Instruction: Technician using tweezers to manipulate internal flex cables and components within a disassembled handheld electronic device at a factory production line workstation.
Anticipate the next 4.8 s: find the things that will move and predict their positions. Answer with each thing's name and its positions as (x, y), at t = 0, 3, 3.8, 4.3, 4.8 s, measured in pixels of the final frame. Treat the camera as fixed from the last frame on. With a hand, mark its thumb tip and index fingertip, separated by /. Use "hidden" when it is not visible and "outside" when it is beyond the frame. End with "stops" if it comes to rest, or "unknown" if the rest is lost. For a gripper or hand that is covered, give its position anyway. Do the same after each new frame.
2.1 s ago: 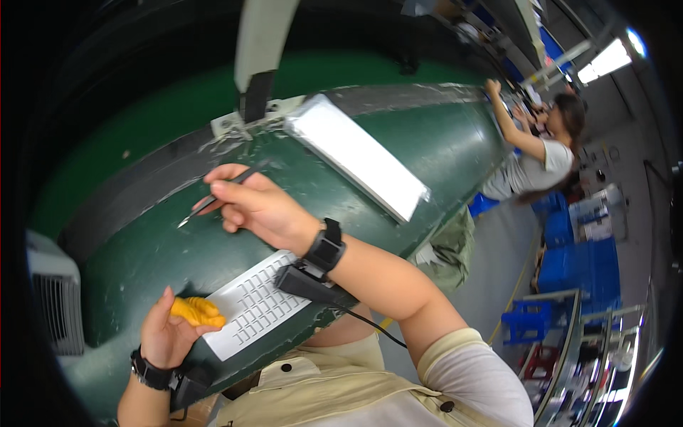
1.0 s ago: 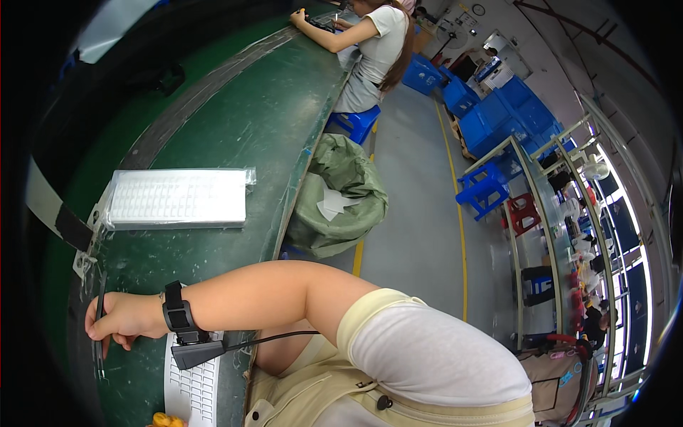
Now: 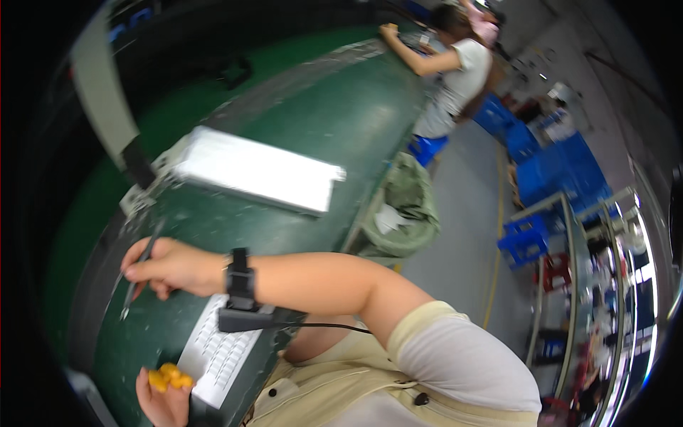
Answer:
black tweezers: (141, 267) (155, 266) (144, 331) (163, 348) (164, 345)
black plastic device housing: (227, 72) (83, 367) (164, 346) (189, 325) (193, 322)
left hand: (139, 366)/(157, 369) (117, 338)/(109, 301) (183, 403)/(133, 349) (200, 408)/(140, 353) (201, 409)/(137, 352)
right hand: (134, 270)/(133, 265) (159, 244)/(149, 246) (136, 334)/(125, 308) (152, 353)/(142, 318) (149, 347)/(141, 315)

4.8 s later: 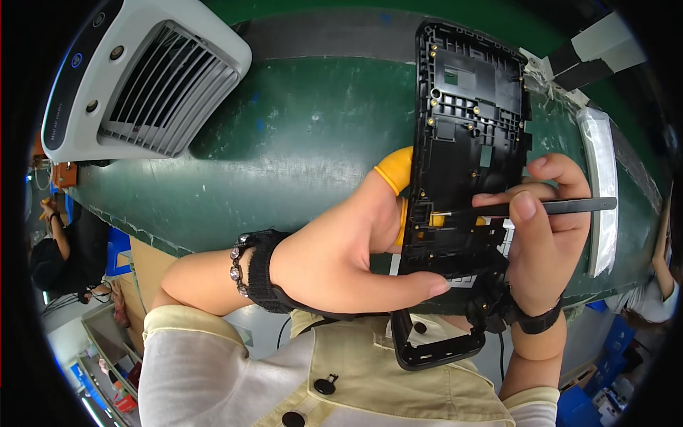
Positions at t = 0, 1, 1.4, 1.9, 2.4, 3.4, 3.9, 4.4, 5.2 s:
black tweezers: (527, 208) (519, 208) (522, 206) (521, 206) (520, 207) (526, 216) (521, 216) (520, 218) (514, 217)
left hand: (430, 284)/(451, 144) (432, 284)/(451, 148) (433, 283)/(449, 143) (433, 286)/(449, 143) (432, 287)/(447, 146) (433, 289)/(445, 135) (435, 293)/(445, 135) (432, 297)/(449, 143) (426, 219)/(435, 144)
right hand: (521, 188)/(529, 152) (515, 193)/(521, 156) (527, 188)/(529, 161) (521, 190)/(525, 162) (515, 194)/(520, 168) (536, 201)/(543, 173) (527, 193)/(536, 171) (523, 197)/(530, 177) (507, 208)/(520, 181)

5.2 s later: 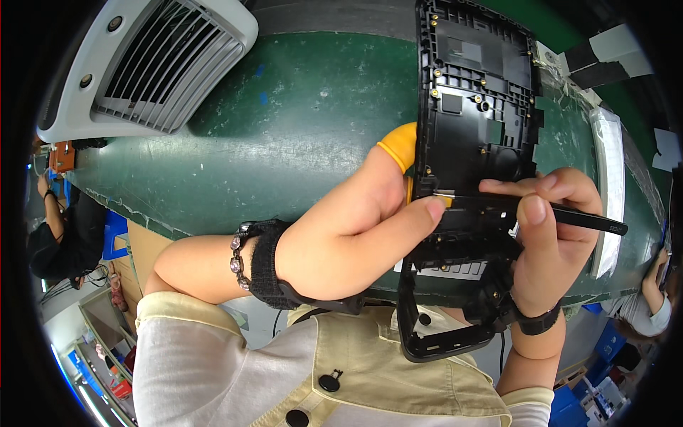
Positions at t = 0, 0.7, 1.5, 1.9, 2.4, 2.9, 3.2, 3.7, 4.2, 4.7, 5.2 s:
black tweezers: (534, 209) (555, 197) (577, 179) (618, 180) (547, 245) (569, 298) outside (533, 315) (491, 240) stops
black plastic device housing: (472, 175) (465, 194) outside outside hidden hidden hidden hidden hidden hidden hidden
left hand: (443, 205)/(453, 127) (437, 170)/(449, 132) outside (428, 145)/(450, 186) (413, 126)/(450, 176) (423, 126)/(456, 174) (405, 117)/(438, 170) (437, 103)/(469, 150) (396, 47)/(452, 100) (402, 35)/(460, 90) (375, 42)/(446, 93)
right hand: (528, 200)/(540, 173) (577, 205)/(573, 166) (573, 174)/(580, 157) (621, 168)/(625, 153) (531, 235)/(541, 221) (555, 289)/(575, 280) outside (521, 291)/(528, 284) (521, 306)/(522, 296) (487, 327)/(489, 321) (426, 289)/(436, 287)

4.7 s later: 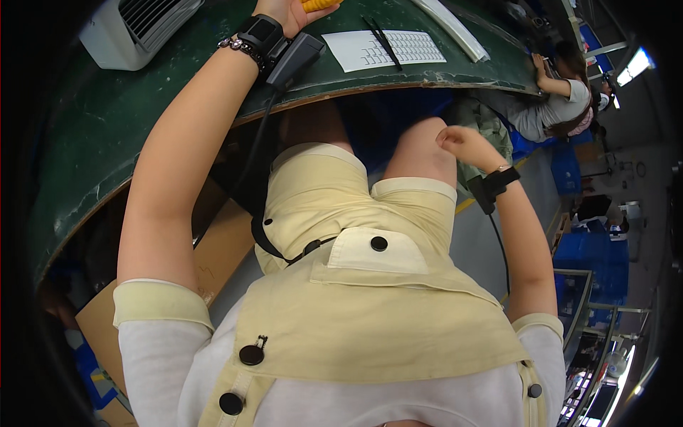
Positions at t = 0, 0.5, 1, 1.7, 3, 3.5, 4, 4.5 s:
left hand: outside outside outside outside (302, 1)/(327, 13) (304, 2)/(329, 13) (307, 3)/(332, 15) (311, 1)/(333, 14)
right hand: (446, 144)/(443, 142) (382, 179)/(388, 179) (392, 169)/(400, 169) (431, 167)/(433, 174) (383, 204)/(382, 208) (391, 210)/(390, 214) (398, 203)/(398, 208) (412, 202)/(411, 205)

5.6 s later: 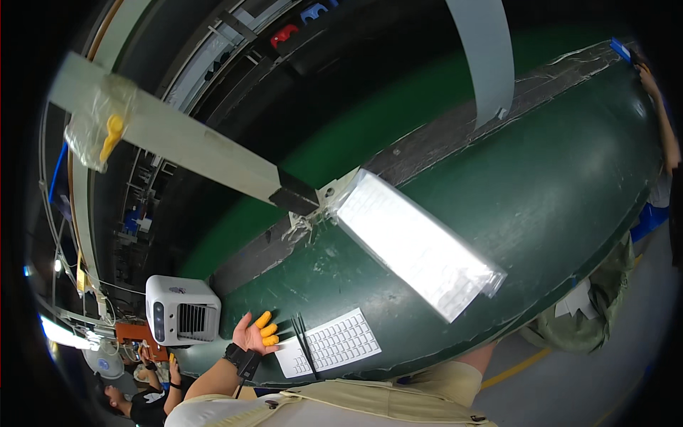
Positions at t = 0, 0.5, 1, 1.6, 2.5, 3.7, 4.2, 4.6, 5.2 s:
black tweezers: (305, 346) (305, 346) (305, 346) (305, 346) (305, 346) (258, 337) (302, 263) (309, 286) (306, 277)
left hand: (248, 312)/(268, 312) (250, 310)/(269, 311) (249, 311)/(268, 308) (268, 316)/(285, 314) (266, 314)/(285, 313) (266, 329)/(279, 327) (253, 323)/(278, 321) stops
right hand: (458, 315)/(457, 317) (466, 314)/(463, 317) (496, 324)/(492, 327) (494, 314)/(490, 308) (488, 309)/(497, 320) (263, 335)/(265, 318) (303, 257)/(305, 251) (299, 270)/(306, 269) (296, 259)/(303, 261)

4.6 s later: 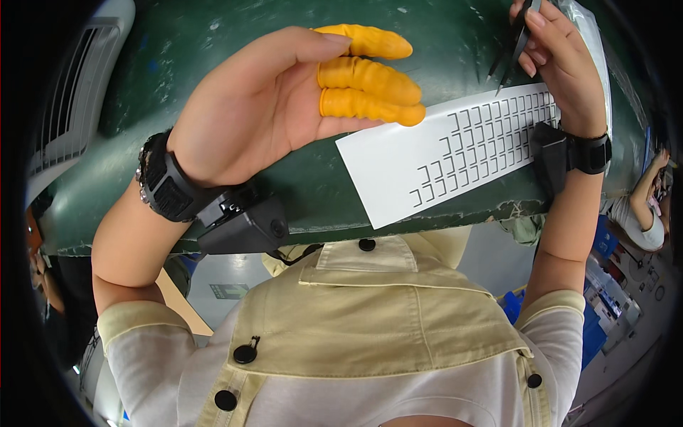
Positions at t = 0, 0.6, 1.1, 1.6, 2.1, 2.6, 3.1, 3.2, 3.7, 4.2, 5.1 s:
black tweezers: (516, 41) (534, 31) (528, 26) (550, 34) (567, 33) (529, 8) outside outside (550, 3) (584, 18) (615, 127)
white sheet of black adhesive strips: (454, 152) (454, 152) (454, 152) (454, 152) (454, 152) (454, 152) (454, 152) (454, 152) (454, 152) (479, 95) (462, 111)
left hand: (328, 28)/(402, 50) (333, 36)/(407, 62) (322, 44)/(393, 67) (352, 49)/(406, 73) (355, 67)/(405, 79) (349, 23)/(388, 45) outside outside (526, 41)/(495, 54) (334, 18)/(379, 28) outside/(405, 34)
right hand: (527, 11)/(512, 13) (557, 10)/(535, 9) (533, 10)/(515, 6) (577, 25)/(551, 13) (589, 32)/(564, 19) (543, 0)/(533, 6) outside outside (569, 6)/outside (582, 12)/(570, 1) (614, 129)/(620, 100)

